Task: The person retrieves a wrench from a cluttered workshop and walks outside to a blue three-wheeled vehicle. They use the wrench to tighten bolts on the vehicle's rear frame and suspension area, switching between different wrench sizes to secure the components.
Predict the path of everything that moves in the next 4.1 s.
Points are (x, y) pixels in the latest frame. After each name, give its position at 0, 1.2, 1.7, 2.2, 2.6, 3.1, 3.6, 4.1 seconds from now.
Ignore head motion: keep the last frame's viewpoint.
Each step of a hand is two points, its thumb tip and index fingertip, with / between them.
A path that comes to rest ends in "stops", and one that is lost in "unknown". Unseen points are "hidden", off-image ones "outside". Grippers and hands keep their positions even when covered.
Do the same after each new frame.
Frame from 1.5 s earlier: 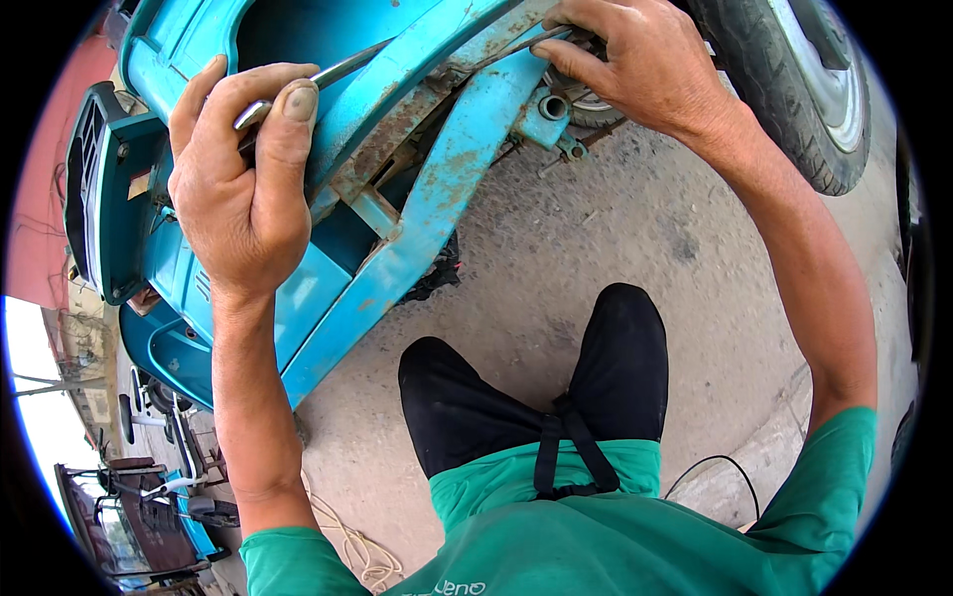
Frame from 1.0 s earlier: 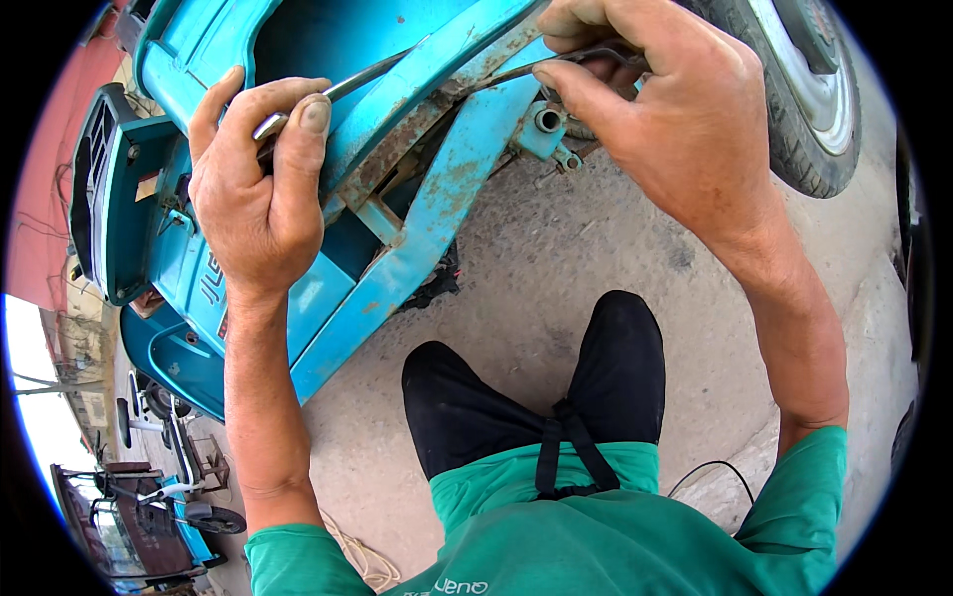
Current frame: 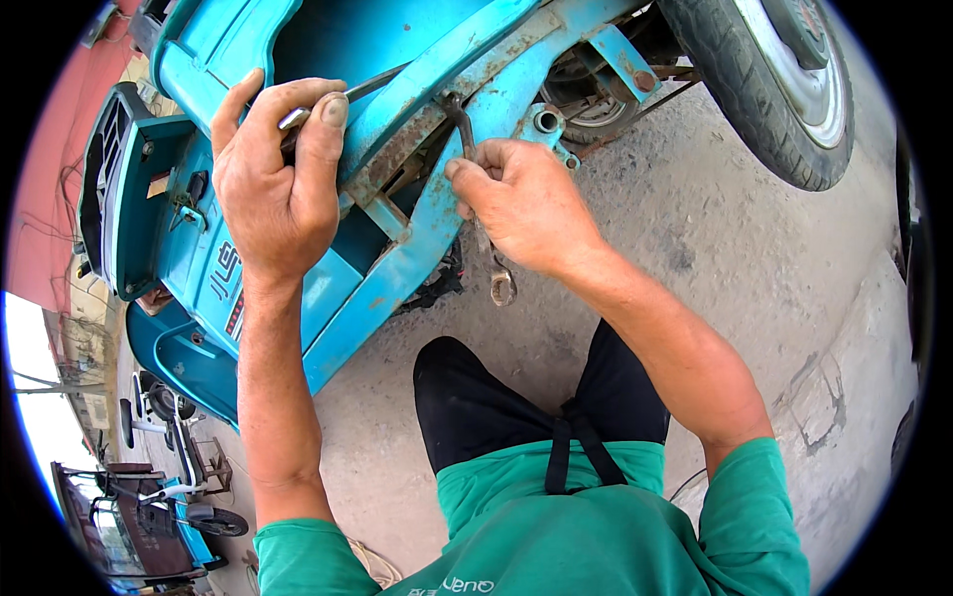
silver open-end wrench: (351, 94) (369, 95) (351, 107) (344, 110) (334, 96) (313, 105) (293, 110) (304, 109)
rusty offset box-end wrench: (479, 194) (436, 186) (408, 174) (509, 179) (659, 83) outside (476, 3) (481, 20)
left hand: (332, 107)/(337, 94) (345, 106)/(352, 97) (334, 115)/(339, 104) (332, 119)/(343, 106) (330, 124)/(325, 108) (317, 134)/(303, 121) (285, 140)/(287, 123) (296, 142)/(294, 126)
right hand: (457, 170)/(476, 200) (413, 169)/(437, 169) (401, 136)/(385, 171) (484, 145)/(459, 167) (655, 91)/(631, 77) outside outside (514, 2)/(504, 5)

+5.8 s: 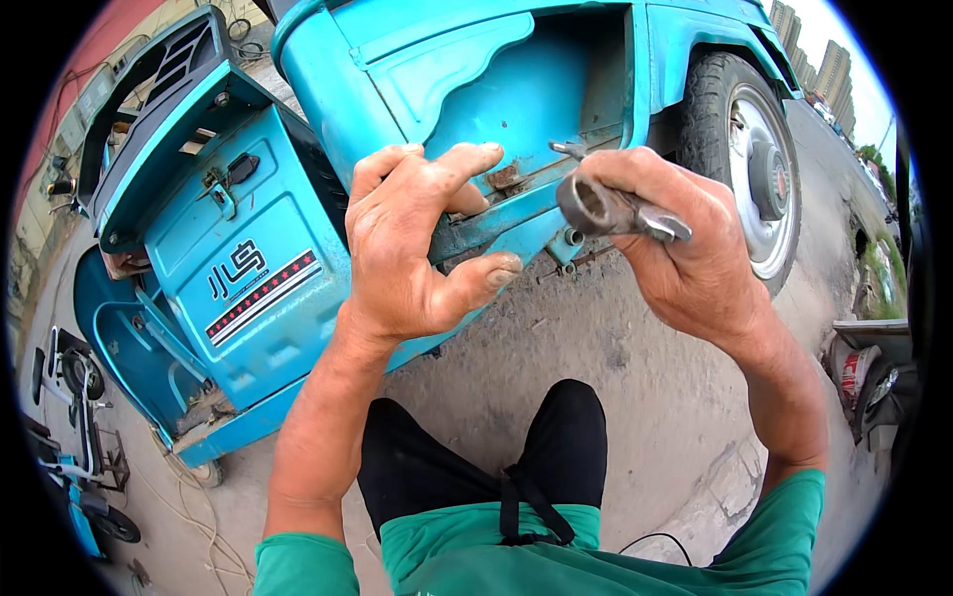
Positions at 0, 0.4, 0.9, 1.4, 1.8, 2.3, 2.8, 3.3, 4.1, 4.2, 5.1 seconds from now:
silver open-end wrench: (625, 201) (617, 299) (589, 199) (601, 183) (588, 237) (548, 361) (460, 548) hidden hidden hidden hidden
rusty offset box-end wrench: (610, 209) (656, 339) (613, 209) (603, 218) (616, 295) (542, 467) (479, 557) hidden hidden hidden hidden
left hand: (527, 257)/(499, 155) (500, 240)/(494, 179) (466, 229)/(469, 183) (492, 232)/(483, 206) (527, 212)/(509, 202) (552, 214)/(537, 169) (295, 465)/(315, 414) outside unknown
right hand: (612, 188)/(601, 170) (607, 299)/(596, 292) (572, 215)/(556, 220) (612, 190)/(591, 199) (624, 261)/(585, 266) (526, 418)/(521, 449) (436, 521)/(442, 566) (340, 536)/(346, 525) (211, 539)/(211, 535) (173, 532)/(171, 530) unknown

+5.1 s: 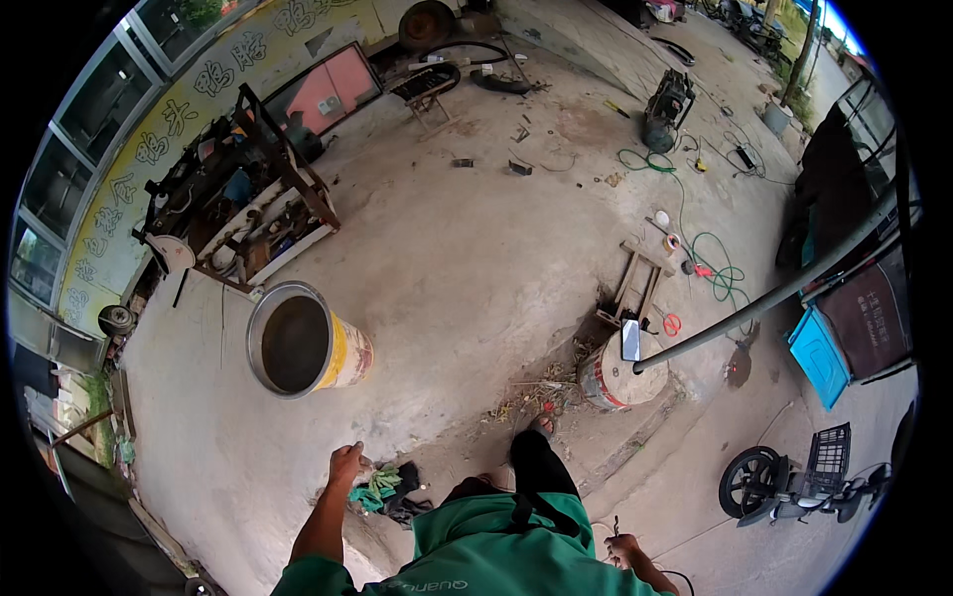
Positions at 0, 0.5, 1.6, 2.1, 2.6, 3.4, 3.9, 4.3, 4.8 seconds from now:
rusty offset box-end wrench: (616, 539) (629, 266) (674, 70) (662, 58) (676, 40) (669, 30) (661, 30) (693, 60) (708, 111)
left hand: (365, 448)/(367, 458) (421, 419)/(422, 426) (516, 79)/(515, 86) outside/(537, 1) outside outside outside (691, 19)/(688, 22) (740, 102)/(738, 103)
right hand: (606, 542)/(610, 544) (620, 268)/(624, 276) (668, 67)/(672, 74) (657, 54)/(659, 59) (671, 36)/(672, 40) (667, 27)/(665, 30) (666, 31)/(661, 32) (697, 62)/(694, 64) (713, 114)/(709, 114)

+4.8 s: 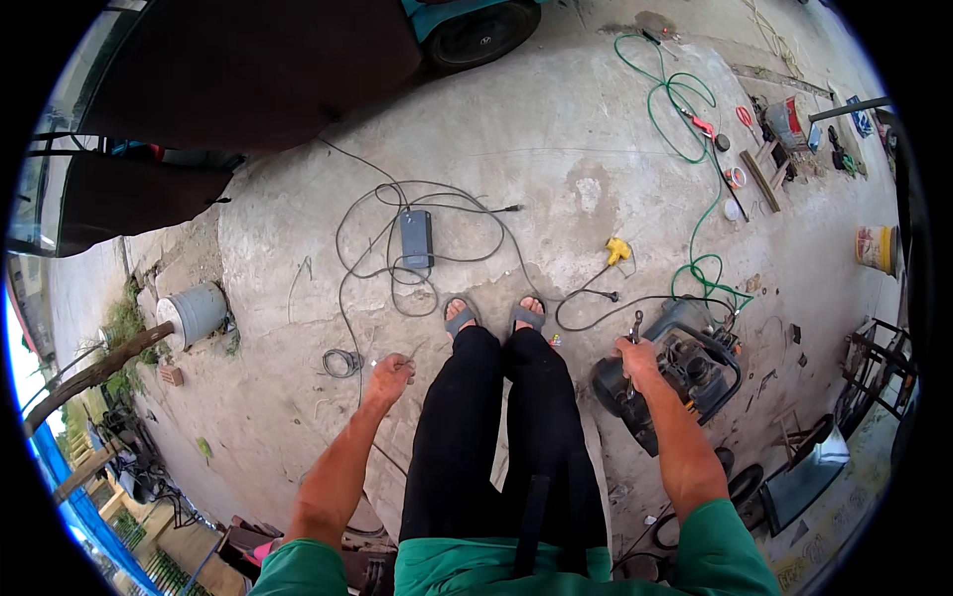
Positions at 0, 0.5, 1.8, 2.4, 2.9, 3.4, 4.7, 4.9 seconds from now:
rusty offset box-end wrench: (633, 350) (636, 260) (568, 236) (548, 243) (537, 259) (543, 263) (440, 570) (419, 576)
yellow power socket: (616, 250) (625, 238) (545, 226) (522, 233) (514, 251) (520, 254) (537, 307) hidden
black charger plug with cord: (512, 209) (512, 209) (523, 244) (499, 264) (492, 279) (498, 282) hidden hidden
left hand: (413, 367)/(413, 366) (496, 218)/(491, 214) (523, 222)/(518, 227) (496, 237)/(491, 240) (492, 269)/(486, 267) (498, 275)/(493, 268) (411, 328)/(396, 322) (491, 369)/(484, 356)
right hand: (618, 341)/(618, 347) (620, 242)/(624, 257) (545, 241)/(550, 231) (522, 255)/(534, 231) (518, 273)/(528, 248) (523, 275)/(537, 254) (436, 567)/(430, 563) (424, 575)/(416, 568)

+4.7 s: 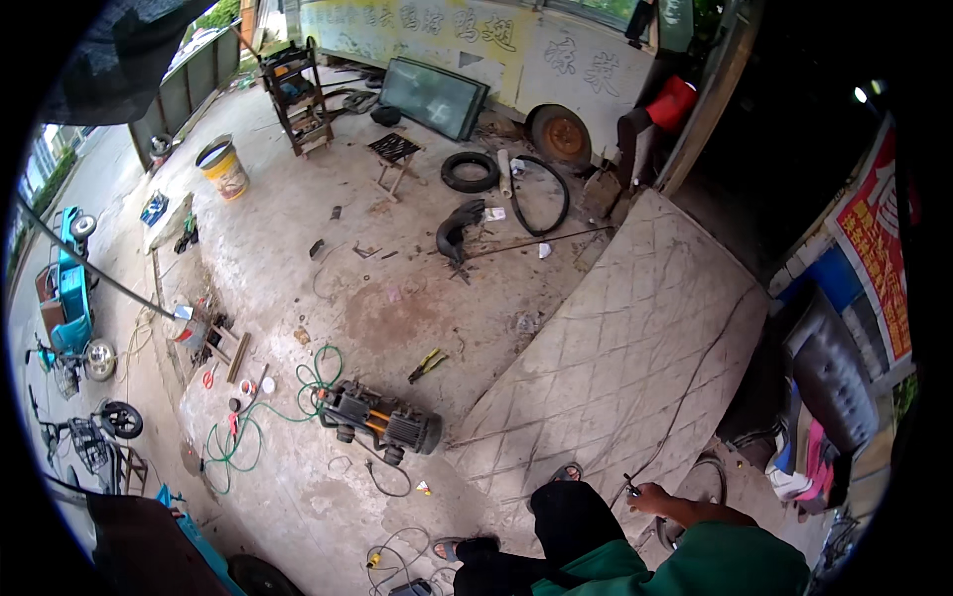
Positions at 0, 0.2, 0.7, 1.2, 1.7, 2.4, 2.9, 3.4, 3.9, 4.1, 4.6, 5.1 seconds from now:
silver open-end wrench: hidden hidden hidden hidden hidden (790, 173) (786, 161) (789, 156) (769, 158) (762, 159) (755, 169) (755, 169)
rusty offset box-end wrench: (637, 493) (665, 491) (711, 446) (754, 419) (793, 298) (790, 173) (786, 162) (789, 157) (772, 152) (761, 160) (753, 171) (753, 170)
left hand: outside (409, 580)/(410, 579) (506, 449)/(497, 452) (597, 196)/(595, 201) (674, 193)/(667, 198) (719, 144)/(717, 148) (722, 143)/(721, 146) (749, 139)/(748, 142) (734, 142)/(733, 145) (733, 146)/(732, 148) (728, 172)/(726, 175) (735, 176)/(727, 173)
right hand: (629, 504)/(634, 504) (657, 494)/(659, 496) (704, 443)/(702, 450) (748, 412)/(747, 416) (790, 292)/(788, 296) (787, 170)/(783, 169) (784, 161)/(782, 160) (787, 155)/(784, 155) (771, 152)/(769, 152) (760, 159)/(758, 159) (749, 169)/(747, 169) (751, 170)/(749, 171)

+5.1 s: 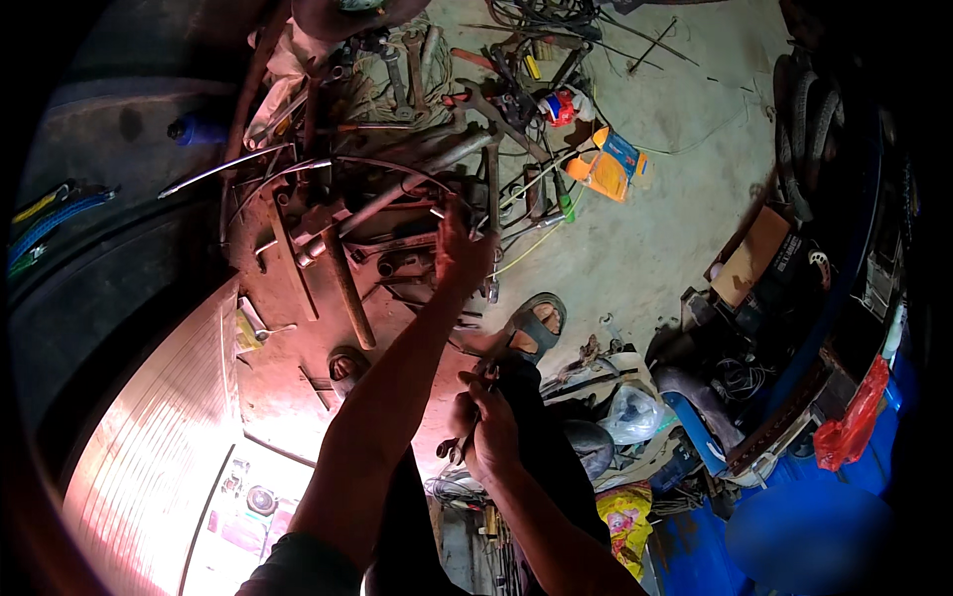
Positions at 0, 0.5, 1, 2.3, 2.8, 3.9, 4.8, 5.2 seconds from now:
rusty offset box-end wrench: (474, 402) (478, 400) (491, 381) (541, 571) hidden hidden hidden hidden
dark double ring wrench: (566, 72) (566, 72) (565, 75) outside outside (390, 593) (297, 584) (292, 559)
left hand: (491, 229)/(458, 198) (580, 123)/(566, 93) (570, 122)/(558, 111) unknown
right hand: (472, 382)/(463, 379) (478, 370)/(461, 366) (481, 367)/(460, 360) (530, 550)/(530, 546) outside (186, 525)/(190, 519) (238, 504)/(241, 497) (192, 501)/(193, 496)

